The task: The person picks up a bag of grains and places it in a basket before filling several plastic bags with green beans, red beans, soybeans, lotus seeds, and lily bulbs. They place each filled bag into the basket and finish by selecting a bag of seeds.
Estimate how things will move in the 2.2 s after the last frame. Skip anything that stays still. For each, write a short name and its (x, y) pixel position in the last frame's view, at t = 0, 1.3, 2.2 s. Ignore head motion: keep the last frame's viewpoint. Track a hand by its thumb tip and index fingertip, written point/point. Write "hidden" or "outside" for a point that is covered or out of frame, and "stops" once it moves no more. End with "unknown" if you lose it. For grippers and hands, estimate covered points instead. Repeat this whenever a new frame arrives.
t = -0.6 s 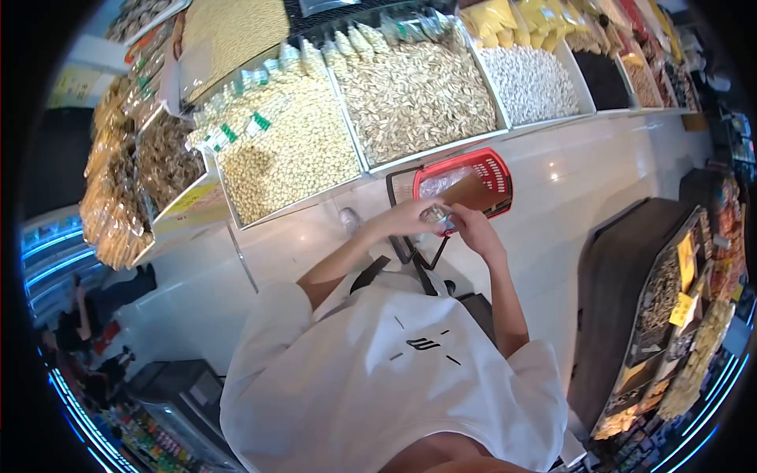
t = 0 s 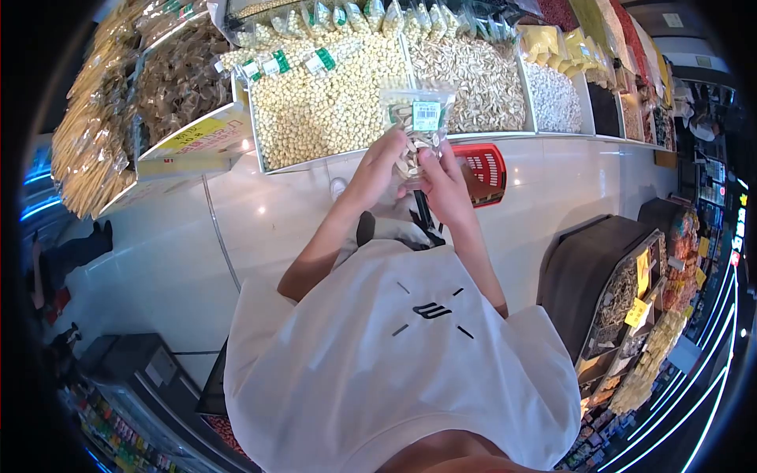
small clear bag of dried lily bulbs: (418, 128) (560, 167) (470, 108)
left hand: (398, 131)/(420, 132) (563, 186)/(547, 163) (483, 112)/(471, 100)
right hand: (424, 151)/(418, 132) (551, 197)/(565, 173) (497, 186)/(509, 164)

